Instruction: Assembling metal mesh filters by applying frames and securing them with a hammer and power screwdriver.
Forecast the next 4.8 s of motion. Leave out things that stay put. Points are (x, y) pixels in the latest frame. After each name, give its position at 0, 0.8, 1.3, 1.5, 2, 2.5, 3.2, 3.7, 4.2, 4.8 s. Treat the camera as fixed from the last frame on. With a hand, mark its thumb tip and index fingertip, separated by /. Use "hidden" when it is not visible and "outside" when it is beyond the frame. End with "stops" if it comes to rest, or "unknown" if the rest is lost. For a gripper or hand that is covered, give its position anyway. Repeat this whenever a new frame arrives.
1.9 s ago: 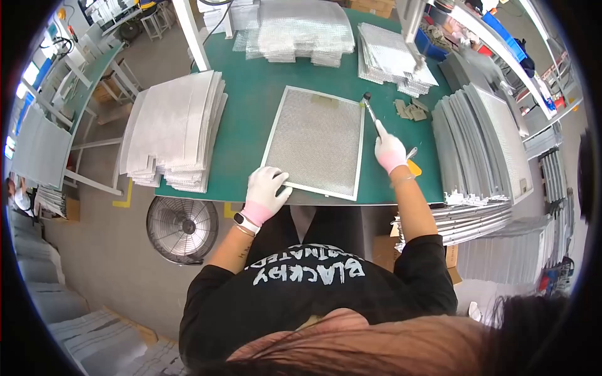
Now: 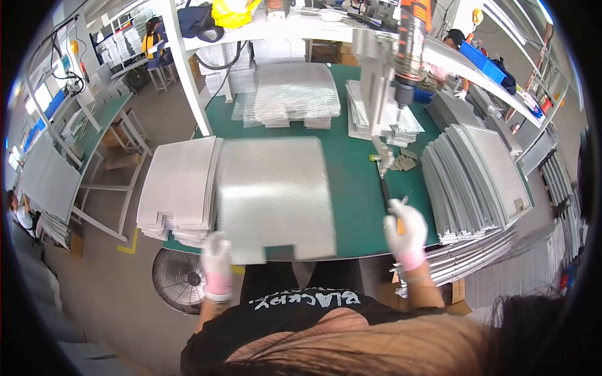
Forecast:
fine notched metal mesh sheet: (276, 197) (304, 214) (305, 212) (305, 212) (303, 213) (303, 213) hidden hidden hidden hidden
coarse notched metal mesh sheet: (293, 91) (298, 91) (292, 97) (307, 147) (304, 208) stops
shiny notched metal mesh sheet: (384, 107) (384, 107) (384, 107) (384, 107) (384, 107) (384, 107) (384, 107) (394, 106) (380, 90) (312, 188)
left hand: (228, 245)/(220, 234) (253, 88)/(242, 73) (239, 100)/(239, 91) (250, 181)/(247, 165) (278, 242)/(260, 223) (279, 244)/(261, 225) (275, 245)/(269, 223) (275, 241)/(272, 220) (282, 232)/(275, 215) (274, 230)/(259, 210)
right hand: (392, 218)/(396, 202) (319, 233)/(319, 212) (321, 226)/(319, 205) (339, 212)/(336, 190) (340, 220)/(358, 190) (337, 225)/(351, 198) (349, 190)/(352, 185) (378, 124)/(395, 116) (388, 142)/(420, 128) (351, 228)/(369, 197)

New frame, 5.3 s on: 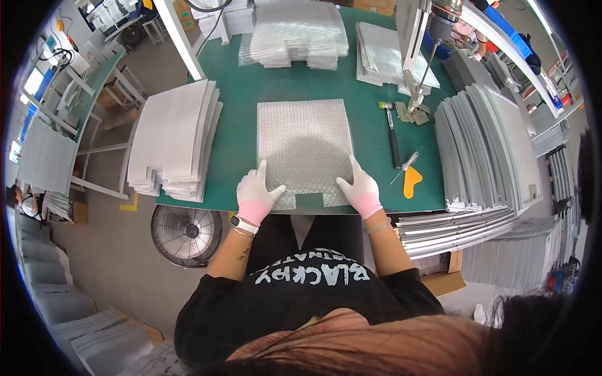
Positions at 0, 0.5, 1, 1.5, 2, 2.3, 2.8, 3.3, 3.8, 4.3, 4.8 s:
shiny notched metal mesh sheet: (305, 152) (306, 153) (311, 152) (310, 166) (308, 166) (306, 167) (308, 169) (307, 170) (308, 170) (308, 169) (312, 185)
small olive-gray latch piece: hidden hidden hidden (429, 127) (313, 243) (314, 229) (314, 227) (312, 232) (312, 231) (313, 229) (343, 230)
left hand: (283, 188)/(262, 160) (283, 188)/(262, 163) (279, 186)/(272, 154) (294, 218)/(286, 181) (287, 221)/(296, 219) (289, 218)/(295, 220) (289, 220)/(296, 222) (304, 225)/(308, 233) (302, 225)/(307, 234) (312, 231)/(320, 225) (337, 220)/(343, 196)
right hand: (340, 179)/(354, 155) (339, 178)/(351, 155) (394, 126)/(398, 119) (427, 133)/(427, 128) (318, 241)/(314, 233) (318, 229)/(309, 227) (315, 229)/(310, 227) (322, 226)/(320, 220) (328, 221)/(322, 222) (317, 226)/(306, 228) (345, 219)/(340, 220)

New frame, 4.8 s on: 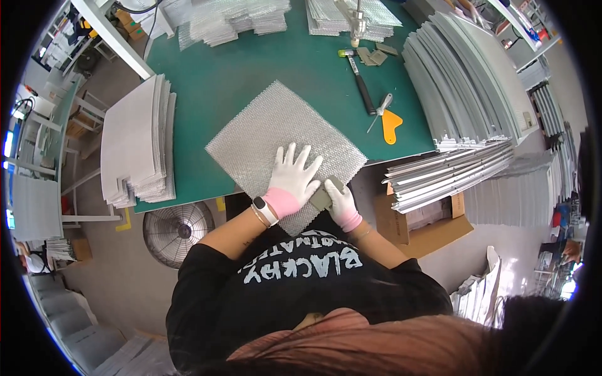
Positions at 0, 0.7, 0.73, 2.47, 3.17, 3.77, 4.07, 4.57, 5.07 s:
shiny notched metal mesh sheet: (282, 152) (279, 114) (279, 114) (279, 114) (276, 90) (271, 97) (256, 103) (268, 80) outside
small olive-gray latch piece: (325, 194) (277, 159) (274, 157) (274, 157) (275, 131) (280, 134) (271, 139) (288, 148) (221, 107)
bendable aluminum frame strip: hidden (451, 173) (452, 175) (344, 191) (341, 177) (352, 167) (347, 176) (365, 185) (337, 126)
left hand: (319, 184)/(319, 157) (306, 167)/(318, 154) (311, 182)/(324, 170) (303, 150)/(323, 146) (321, 115)/(328, 115) (311, 146)/(329, 146) (213, 154)/(208, 142) (225, 166)/(195, 138) (143, 134)/(144, 121)
right hand: (329, 181)/(324, 183) (382, 187)/(380, 184) (385, 186)/(383, 185) (341, 187)/(346, 163) (340, 174)/(340, 154) (321, 113)/(322, 117) (317, 122)/(319, 123) (350, 133)/(345, 127) (316, 70)/(334, 81)

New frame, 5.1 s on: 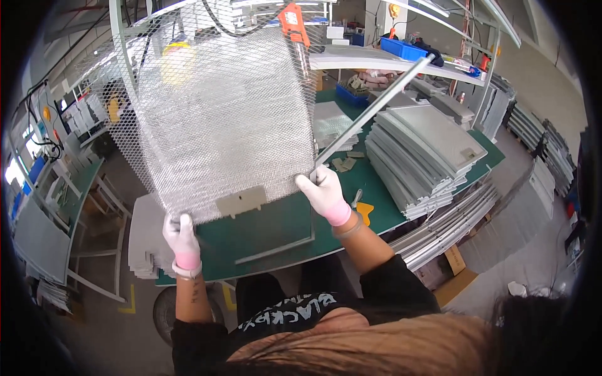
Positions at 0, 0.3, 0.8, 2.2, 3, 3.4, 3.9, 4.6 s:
shiny notched metal mesh sheet: (230, 127) (247, 115) (251, 142) (265, 202) (262, 227) (286, 275) (284, 274) (263, 199)
small olive-gray latch piece: (242, 201) (256, 187) (266, 201) (271, 238) (258, 221) (272, 242) hidden hidden
bendable aluminum frame strip: (313, 211) (318, 204) (318, 199) (322, 205) (319, 205) (339, 242) (341, 244) (312, 176)
left hand: (184, 214)/(185, 206) (207, 201)/(202, 193) (227, 213)/(224, 206) (227, 228)/(226, 220) (217, 259)/(230, 258) (242, 267)/(255, 256) (299, 248)/(309, 237) (223, 219)/(221, 218)
right hand: (295, 178)/(307, 183) (306, 172)/(320, 181) (306, 190)/(302, 183) (311, 206)/(309, 196) (335, 213)/(334, 215) (360, 278)/(363, 269) (358, 273)/(353, 267) (316, 171)/(314, 179)

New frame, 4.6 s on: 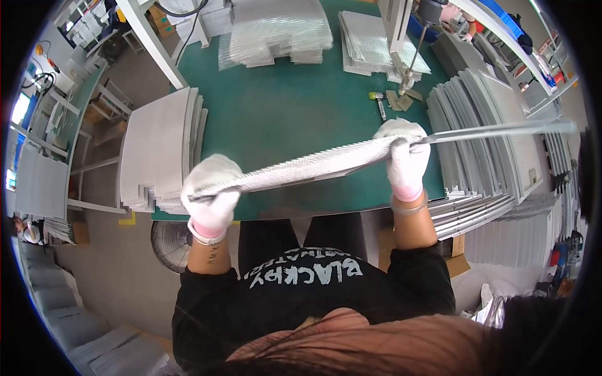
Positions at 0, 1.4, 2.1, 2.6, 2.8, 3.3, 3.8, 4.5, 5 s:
hammer with black handle and yellow-green head: (383, 115) (383, 115) (383, 115) (383, 115) (383, 115) (383, 115) (383, 115) (383, 115) (394, 129)
shiny notched metal mesh sheet: (310, 167) (296, 165) (283, 173) (279, 163) (275, 164) (275, 162) (276, 162) (267, 156) (279, 144)
small olive-gray latch piece: hidden (297, 198) (288, 204) (283, 203) (281, 205) (281, 203) (281, 203) (244, 168) (219, 143)
bendable aluminum frame strip: (393, 149) (372, 169) (367, 176) (366, 171) (364, 171) (362, 172) (363, 171) (262, 136) (283, 112)
left hand: (241, 186)/(238, 179) (230, 154)/(229, 142) (224, 149)/(173, 139) (215, 132)/(193, 117) (209, 133)/(191, 116) (213, 126)/(198, 110) (215, 126)/(202, 115) (343, 155)/(355, 149) (369, 147)/(372, 102)
right hand: (398, 139)/(384, 139) (391, 129)/(354, 114) (318, 145)/(280, 135) (306, 128)/(271, 117) (305, 127)/(269, 115) (307, 127)/(272, 115) (307, 128)/(280, 115) (400, 167)/(407, 155) (382, 126)/(385, 113)

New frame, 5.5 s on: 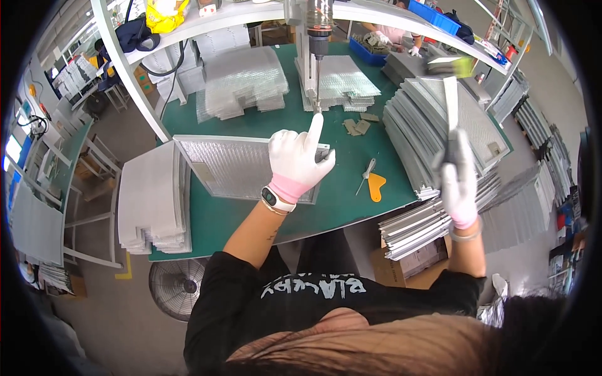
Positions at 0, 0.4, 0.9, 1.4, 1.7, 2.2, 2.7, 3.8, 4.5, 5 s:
hammer with black handle and yellow-green head: (452, 132) (412, 135) (393, 154) (369, 170) (337, 195) stops
orange power screwdriver with gray screw feeder: (320, 17) (320, 17) (320, 17) (320, 17) (320, 17) (361, 24) (382, 53) (373, 80) (369, 89) (397, 71)
left hand: (328, 149)/(321, 114) (325, 150)/(314, 114) (327, 150)/(318, 113) (324, 153)/(315, 116) (331, 157)/(323, 140) (316, 119)/(316, 109) (303, 132)/(318, 126) (297, 134)/(309, 131) (307, 140)/(307, 137) (313, 143)/(307, 142)
right hand: (447, 163)/(455, 129) (431, 166)/(436, 127) (408, 180)/(406, 143) (386, 195)/(381, 165) (354, 178)/(357, 153) outside (384, 27)/(376, 21) (371, 61)/(367, 48) (366, 75)/(363, 62) (402, 51)/(396, 46)

